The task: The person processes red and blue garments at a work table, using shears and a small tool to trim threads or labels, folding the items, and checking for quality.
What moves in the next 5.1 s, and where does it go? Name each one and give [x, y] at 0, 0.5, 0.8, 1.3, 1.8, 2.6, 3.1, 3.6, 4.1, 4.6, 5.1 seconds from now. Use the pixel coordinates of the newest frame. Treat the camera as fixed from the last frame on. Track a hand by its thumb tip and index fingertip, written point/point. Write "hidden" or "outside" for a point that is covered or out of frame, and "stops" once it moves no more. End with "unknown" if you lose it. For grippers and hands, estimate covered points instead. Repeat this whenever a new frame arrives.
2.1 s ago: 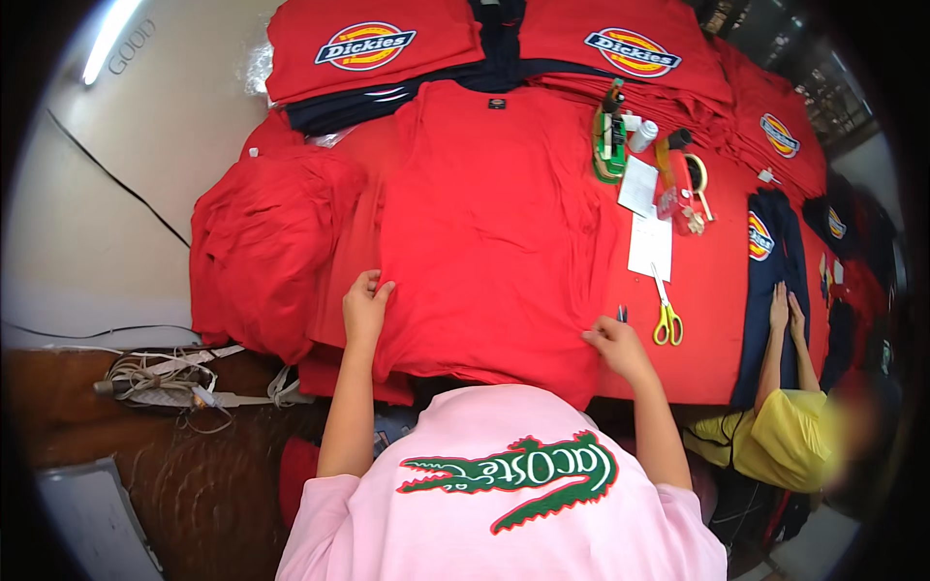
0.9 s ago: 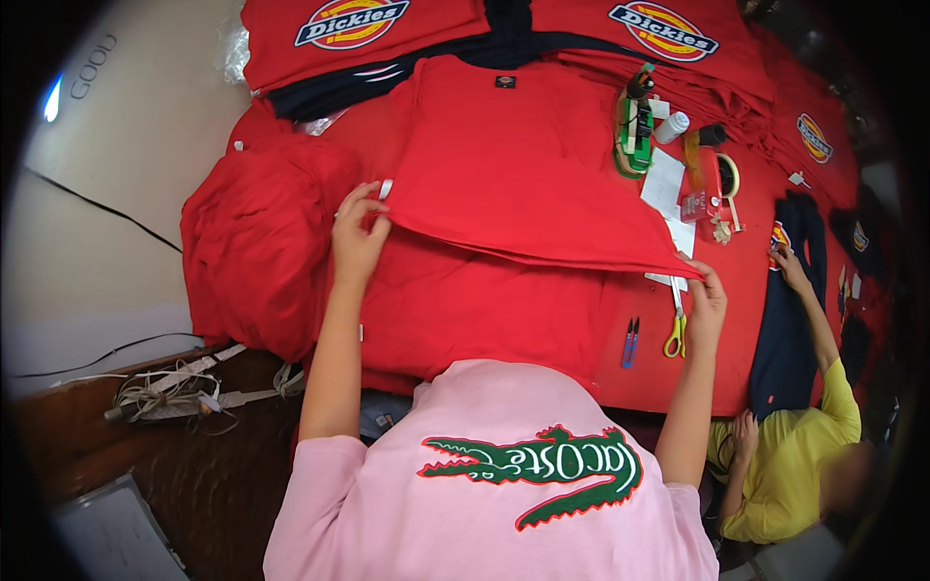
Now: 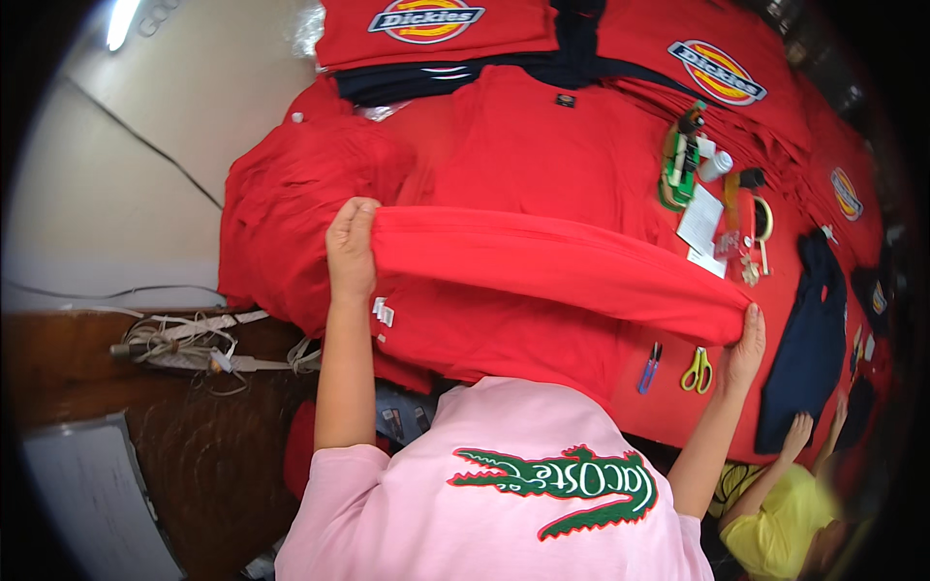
red sleeveless shirt: [530, 240] [532, 230] [531, 223] [543, 251] [551, 238] [549, 215] stops
blue thread snips: [650, 369] [650, 369] [650, 369] [652, 378] [698, 323] [551, 305] [554, 303] [555, 305] [561, 303] [562, 302] [588, 308]
left hand: [367, 203]/[378, 214] [387, 197]/[402, 204] [396, 205]/[396, 202] [419, 268]/[419, 261] [470, 269]/[458, 267] [523, 299]/[512, 286] [528, 298]/[517, 287] [526, 302]/[520, 289] [537, 306]/[530, 292] [540, 305]/[534, 291] [530, 307]/[531, 299]
right hand: [754, 309]/[746, 302] [757, 296]/[748, 282] [734, 343]/[714, 352] [654, 361]/[665, 352] [700, 332]/[697, 328] [542, 314]/[546, 302] [546, 315]/[539, 313] [547, 322]/[541, 313] [552, 316]/[545, 311] [557, 314]/[545, 310] [568, 322]/[575, 305]

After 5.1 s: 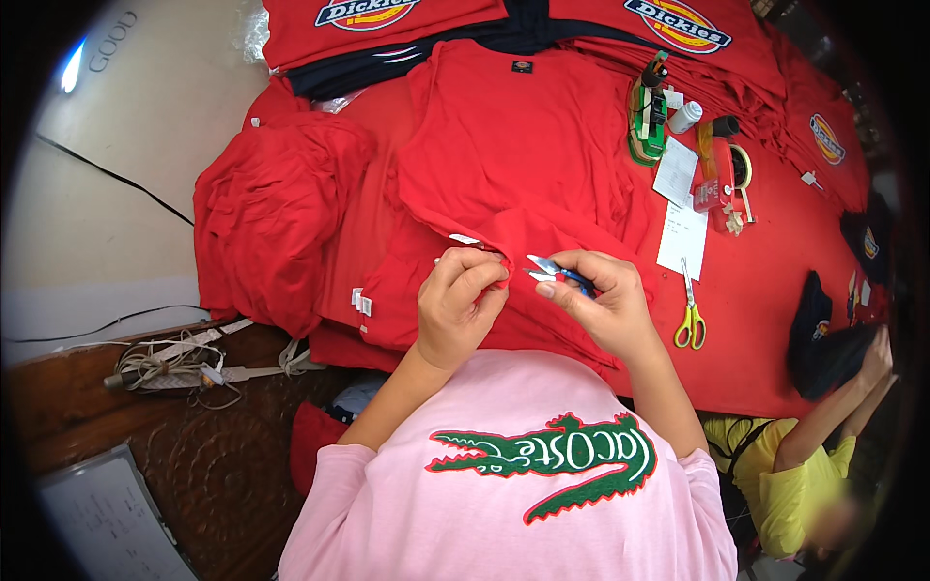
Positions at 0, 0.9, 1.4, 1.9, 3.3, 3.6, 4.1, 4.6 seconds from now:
red sleeveless shirt: [516, 182] [522, 190] [515, 236] [521, 237] [526, 246] [525, 246] [516, 240] [518, 235]
blue thread snips: [559, 273] [622, 226] [675, 316] hidden [660, 334] stops
left hand: [502, 279]/[500, 271] [491, 282]/[494, 279] [395, 367]/[380, 350] [380, 265]/[376, 281] [518, 293]/[520, 276] [513, 294]/[521, 293] [516, 288]/[525, 280] [513, 286]/[524, 275]
right hand: [541, 290]/[547, 272] [616, 230]/[617, 226] [669, 309]/[682, 307] [659, 303]/[655, 295] [573, 263]/[566, 258] [551, 270]/[550, 259] [542, 302]/[545, 300] [538, 305]/[540, 303]

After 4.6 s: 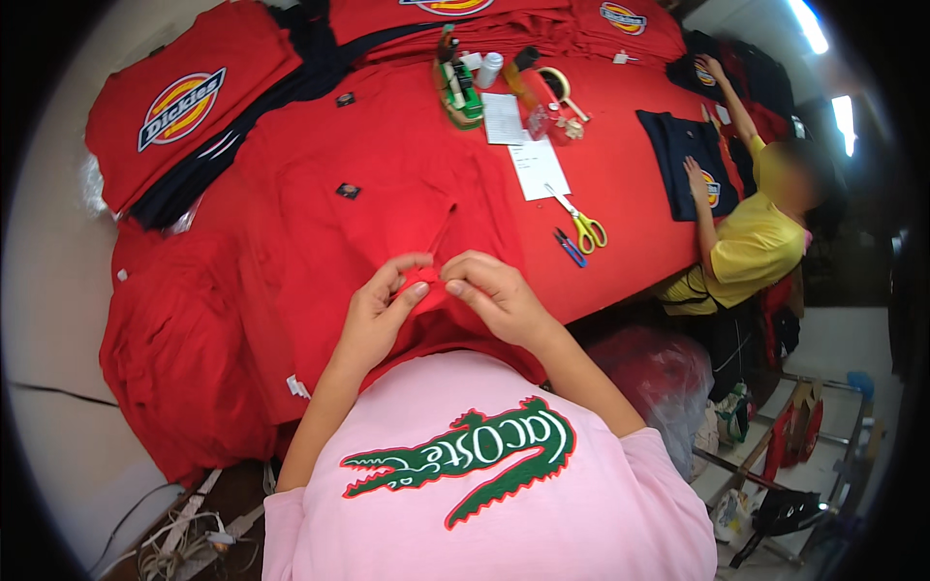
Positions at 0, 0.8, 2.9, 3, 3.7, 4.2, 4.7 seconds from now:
red sleeveless shirt: [400, 247] [393, 268] [414, 262] [415, 266] [392, 279] [421, 255] [394, 270]
blue thread snips: [570, 247] [486, 264] [544, 252] stops
left hand: [422, 285]/[427, 271] [413, 279]/[422, 275] [363, 325]/[364, 330] [303, 302]/[338, 318] [336, 328]/[319, 320] [356, 323]/[350, 311] [334, 305]/[327, 301]
right hand: [453, 285]/[454, 284] [488, 269]/[479, 263] [484, 149]/[472, 157] [495, 144]/[484, 151] [498, 185]/[499, 185] [556, 118]/[553, 102] [350, 176]/[362, 182]

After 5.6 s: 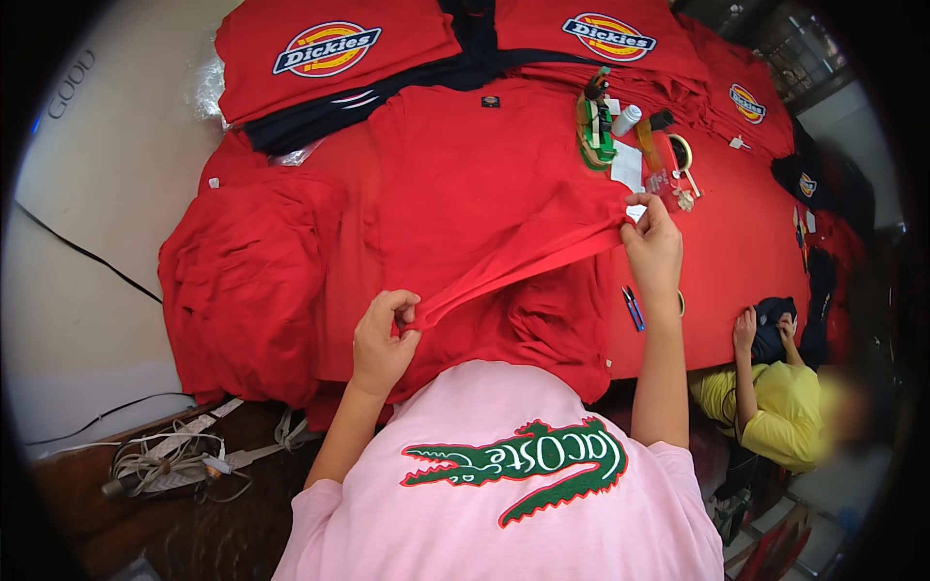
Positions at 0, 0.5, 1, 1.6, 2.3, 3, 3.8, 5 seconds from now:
red sleeveless shirt: [523, 276] [553, 292] [508, 290] [474, 288] [505, 261] [485, 297] [483, 338] outside
left hand: [414, 323]/[416, 310] [450, 364]/[459, 364] [399, 330]/[406, 322] [377, 242]/[371, 238] [399, 214]/[433, 206] [323, 225]/[326, 186] [385, 408]/[389, 393] [258, 546]/[251, 539]
right hand: [629, 227]/[631, 205] [684, 253]/[688, 266] [638, 197]/[636, 156] [572, 208]/[570, 201] [609, 186]/[582, 171] [685, 247]/[661, 213] [582, 383]/[580, 375] [819, 467]/[820, 470]

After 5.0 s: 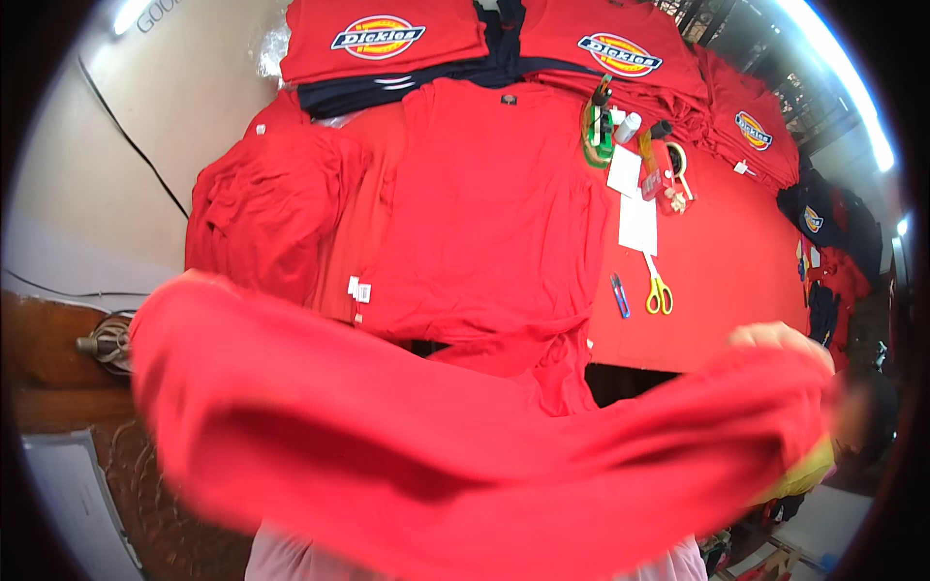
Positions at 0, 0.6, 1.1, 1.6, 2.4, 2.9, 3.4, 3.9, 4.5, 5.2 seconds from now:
red sleeveless shirt: [480, 458] [486, 259] [493, 226] [486, 193] [468, 184] [481, 193] [449, 199] [440, 178] [489, 194] [501, 116]
left hand: [200, 351]/[199, 321] [393, 257]/[386, 241] [360, 174]/[358, 180] [444, 236]/[447, 224] [487, 262]/[466, 217] [462, 194]/[474, 193] [350, 120]/[386, 123] [384, 199]/[410, 116] [438, 189]/[450, 188] [305, 210]/[302, 195]
right hand: [814, 404]/[816, 397] [586, 266]/[597, 252] [664, 225]/[664, 221] [541, 264]/[537, 247] [498, 236]/[497, 235] [513, 206]/[526, 116] [555, 252]/[561, 202] [505, 226]/[492, 216] [587, 169]/[530, 135] [743, 172]/[740, 153]

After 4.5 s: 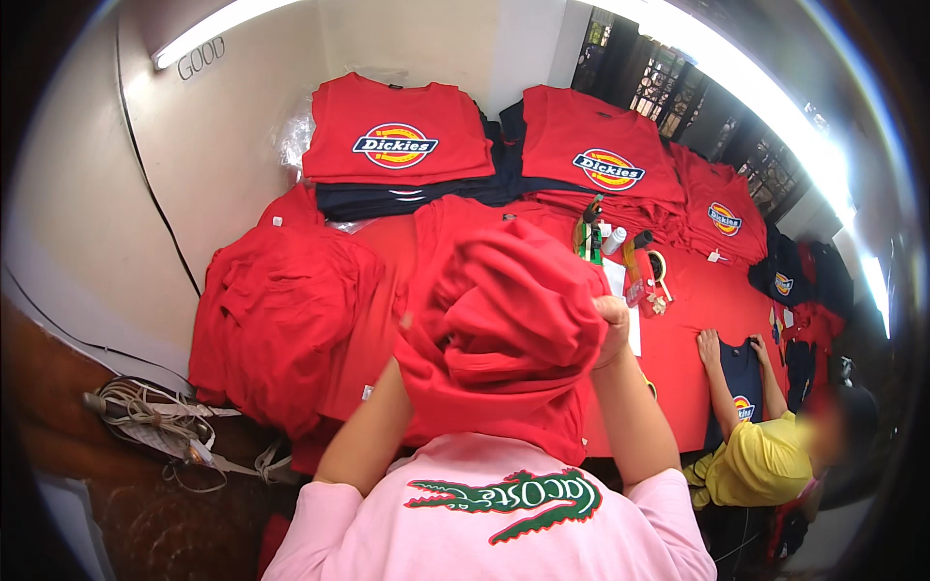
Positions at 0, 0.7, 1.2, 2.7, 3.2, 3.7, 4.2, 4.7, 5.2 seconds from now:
red sleeveless shirt: [501, 320] [530, 265] [556, 176] [652, 453] [598, 211] [478, 324] [472, 330] [474, 347] [474, 362]
left hand: [450, 309]/[459, 307] [350, 332]/[344, 315] [263, 108]/[268, 78] [109, 417]/[125, 425] [232, 191]/[209, 128] [374, 437]/[369, 426] [368, 402]/[364, 391] [360, 423]/[353, 415] [355, 433]/[348, 426]
right hand: [592, 305]/[546, 276] [714, 287]/[712, 271] [818, 206]/[814, 179] [872, 317]/[867, 317] [827, 269]/[827, 253] [585, 436]/[579, 430] [573, 429]/[572, 414] [585, 453]/[588, 448] [596, 448]/[600, 437]

